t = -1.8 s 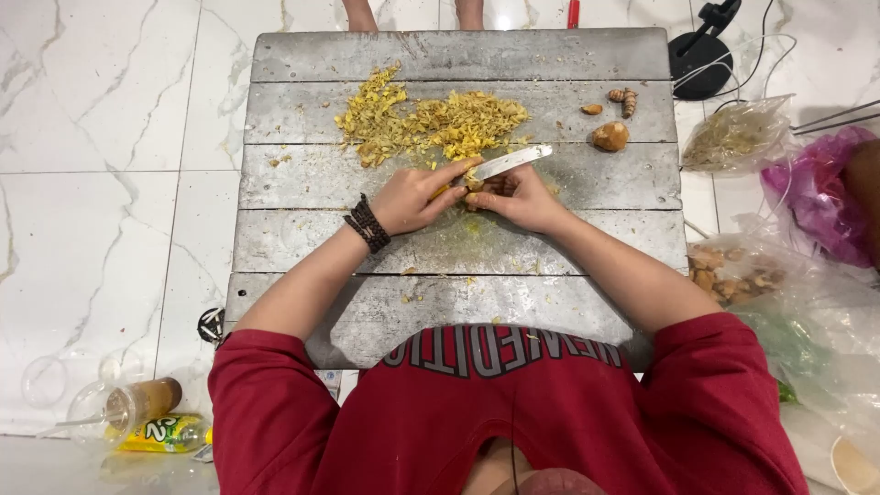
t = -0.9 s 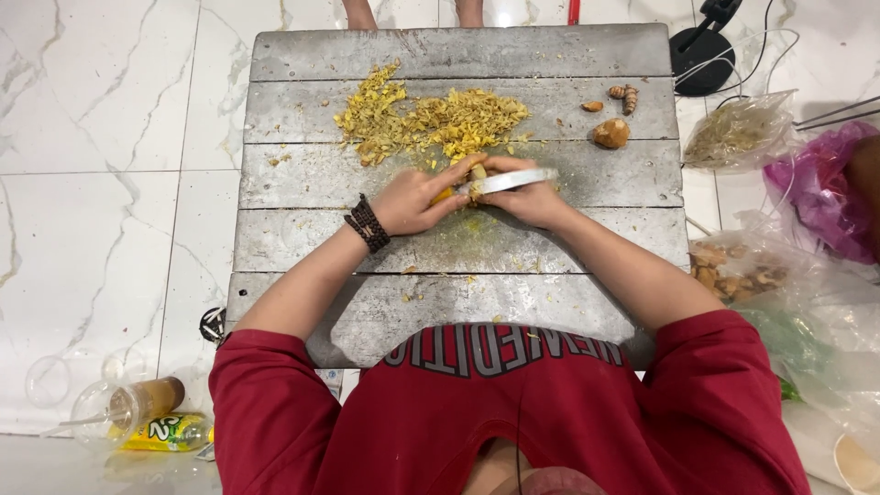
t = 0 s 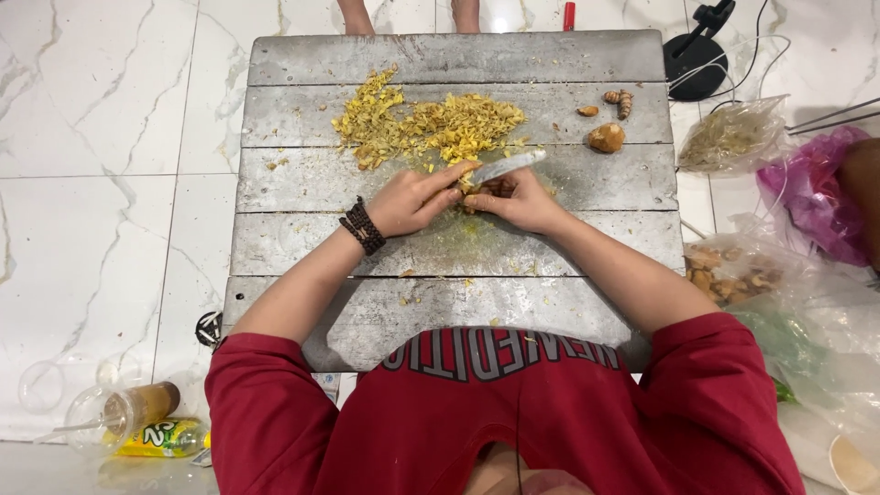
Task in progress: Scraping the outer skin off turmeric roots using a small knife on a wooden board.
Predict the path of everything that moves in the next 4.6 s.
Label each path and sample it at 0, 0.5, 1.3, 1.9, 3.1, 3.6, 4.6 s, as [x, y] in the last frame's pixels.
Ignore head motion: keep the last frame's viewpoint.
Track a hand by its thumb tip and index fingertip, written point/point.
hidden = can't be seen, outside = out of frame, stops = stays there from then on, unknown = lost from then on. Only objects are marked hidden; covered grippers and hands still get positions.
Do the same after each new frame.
small knife with yellow handle: [487, 172] [489, 190] [488, 187] [486, 169] [487, 193] [491, 178] [484, 187]
right hand: [464, 201]/[469, 195] [471, 204]/[469, 179] [470, 201]/[470, 180] [471, 195]/[473, 198] [472, 209]/[472, 181] [473, 214]/[476, 191] [469, 219]/[475, 188]

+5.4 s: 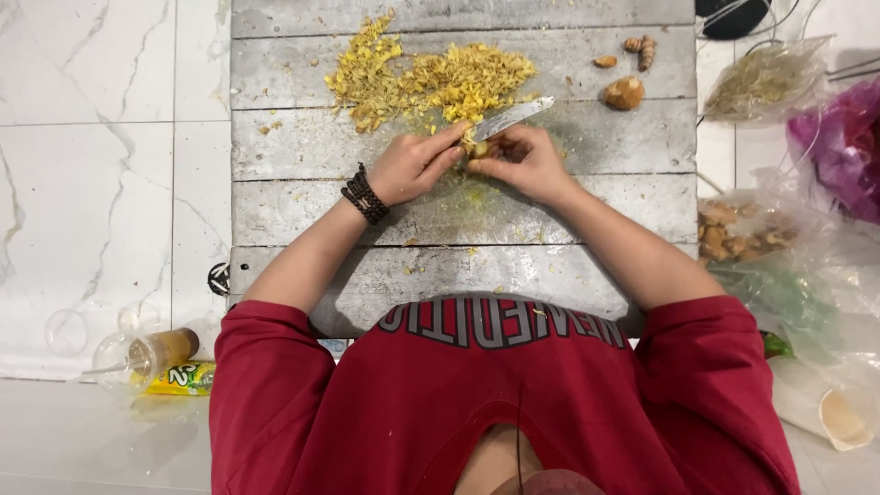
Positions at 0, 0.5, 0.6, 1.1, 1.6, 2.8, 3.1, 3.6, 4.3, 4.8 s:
small knife with yellow handle: [490, 128] [494, 148] [495, 148] [491, 126] [492, 150] [491, 142] [487, 128] [491, 151] [488, 147] [484, 127]

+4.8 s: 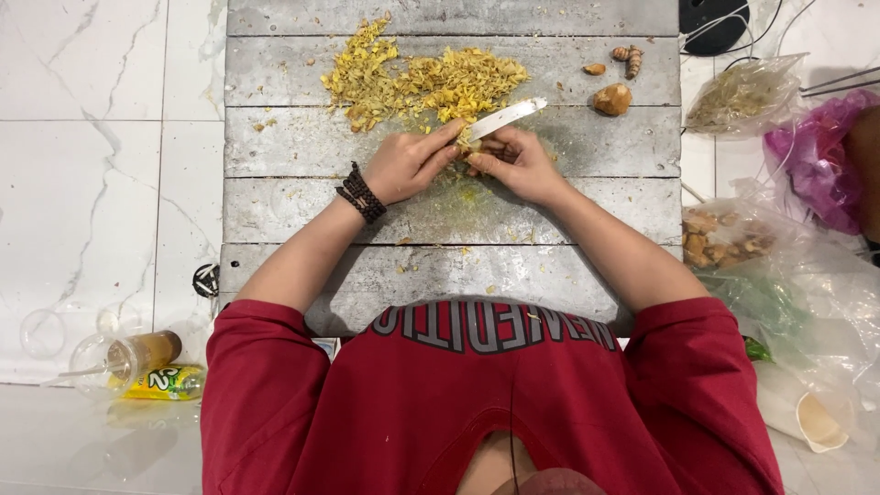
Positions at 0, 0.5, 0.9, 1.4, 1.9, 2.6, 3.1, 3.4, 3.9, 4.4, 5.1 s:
small knife with yellow handle: [483, 127] [487, 136] [486, 129] [487, 131] [487, 137] [499, 150] [507, 166] [504, 143] [477, 145] [508, 133] [483, 151]
knobby turmeric root: [474, 154] [478, 158] [479, 157] [480, 157] [478, 158] [486, 158] [500, 161] [491, 162] [468, 148] [507, 161] [476, 170]
left hand: [449, 149]/[465, 119] [456, 153]/[472, 122] [453, 152]/[470, 122] [455, 153]/[470, 124] [459, 155]/[474, 121] [470, 161]/[491, 123] [481, 179]/[502, 136] [473, 159]/[490, 129] [455, 164]/[467, 122] [485, 153]/[499, 128] [461, 170]/[476, 134]
right hand: [474, 159]/[477, 148] [477, 151]/[471, 135] [479, 154]/[474, 146] [480, 157]/[474, 147] [474, 160]/[469, 131] [487, 168]/[493, 137] [497, 179]/[500, 148] [486, 167]/[491, 140] [470, 161]/[471, 130] [513, 165]/[511, 146] [469, 172]/[471, 147]

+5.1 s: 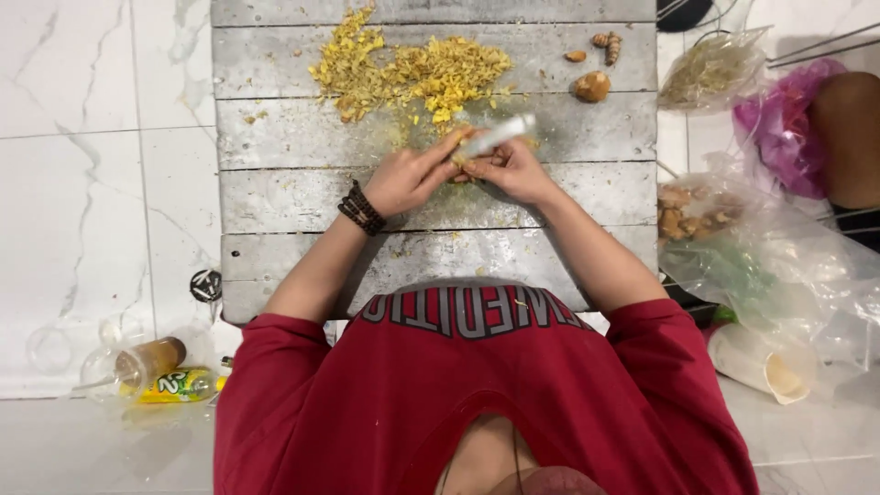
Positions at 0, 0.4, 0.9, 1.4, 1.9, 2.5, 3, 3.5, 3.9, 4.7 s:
small knife with yellow handle: [474, 146] [473, 153] [469, 144] [473, 137] [472, 123] [469, 134] [471, 148] [466, 124] [451, 103] [455, 124]
knobby turmeric root: [467, 164] [469, 155] [469, 171] [475, 171] [473, 162] [469, 165] [466, 161] [467, 160] [487, 128] [480, 139]
left hand: [453, 166]/[467, 129] [449, 169]/[464, 128] [444, 166]/[456, 132] [446, 160]/[459, 126] [449, 148]/[460, 117] [448, 158]/[460, 126] [452, 165]/[459, 127] [447, 151]/[454, 121] [430, 142]/[431, 100] [439, 150]/[462, 120]
right hand: [461, 166]/[463, 141] [470, 160]/[468, 137] [470, 156]/[457, 146] [472, 158]/[463, 149] [470, 154]/[462, 143] [464, 158]/[462, 142] [462, 159]/[462, 134] [463, 157]/[463, 138] [487, 120]/[482, 99] [472, 140]/[471, 123]

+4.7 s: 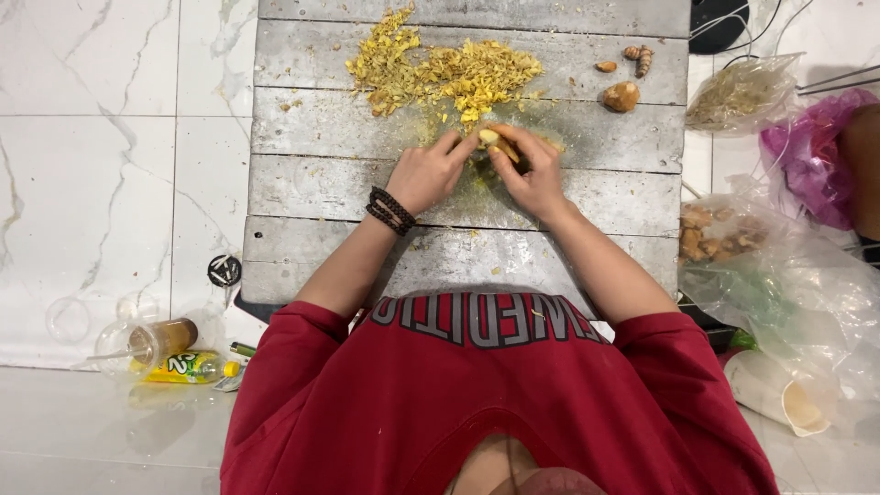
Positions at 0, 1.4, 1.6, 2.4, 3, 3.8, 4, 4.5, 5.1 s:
small knife with yellow handle: [476, 129] [485, 120] [483, 122] [466, 110] [488, 141] [490, 151] [485, 157] [493, 159] [481, 150]
knobby turmeric root: [500, 146] [498, 152] [501, 148] [507, 131] [503, 156] [500, 173] [498, 173] stops
left hand: [458, 154]/[483, 126] [459, 154]/[466, 128] [458, 153]/[467, 126] [449, 147]/[449, 113] [472, 166]/[478, 124] [476, 172]/[482, 123] [474, 175]/[484, 128] [476, 179]/[487, 131] [468, 168]/[480, 135]
right hand: [491, 146]/[493, 129] [484, 153]/[489, 138] [492, 148]/[496, 133] [512, 125]/[504, 105] [509, 135]/[491, 147] [505, 146]/[497, 162] [507, 147]/[491, 158] [500, 156]/[488, 143] [495, 145]/[490, 159]

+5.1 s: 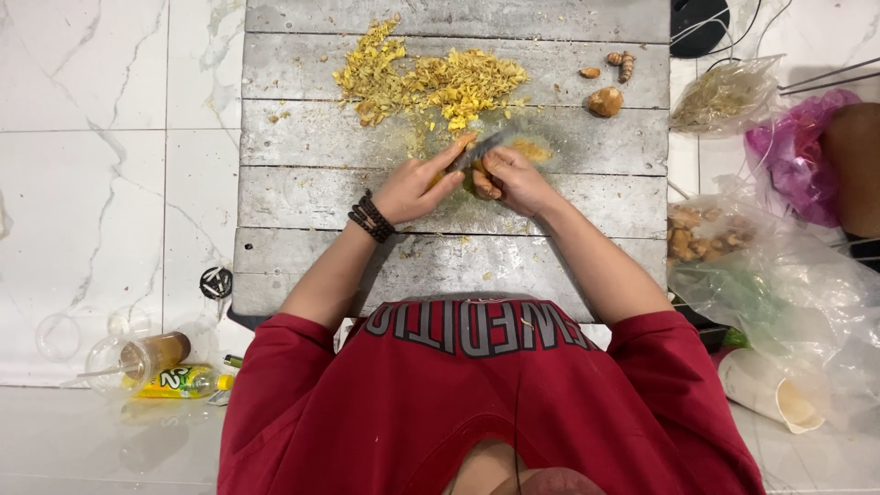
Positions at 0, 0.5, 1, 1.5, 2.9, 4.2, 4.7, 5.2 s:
right hand: [486, 150]/[481, 164] [490, 150]/[475, 147] [487, 150]/[473, 148] [488, 152]/[483, 160] [486, 156]/[480, 153] [483, 158]/[474, 151] [483, 159]/[476, 161] [485, 162]/[474, 150]

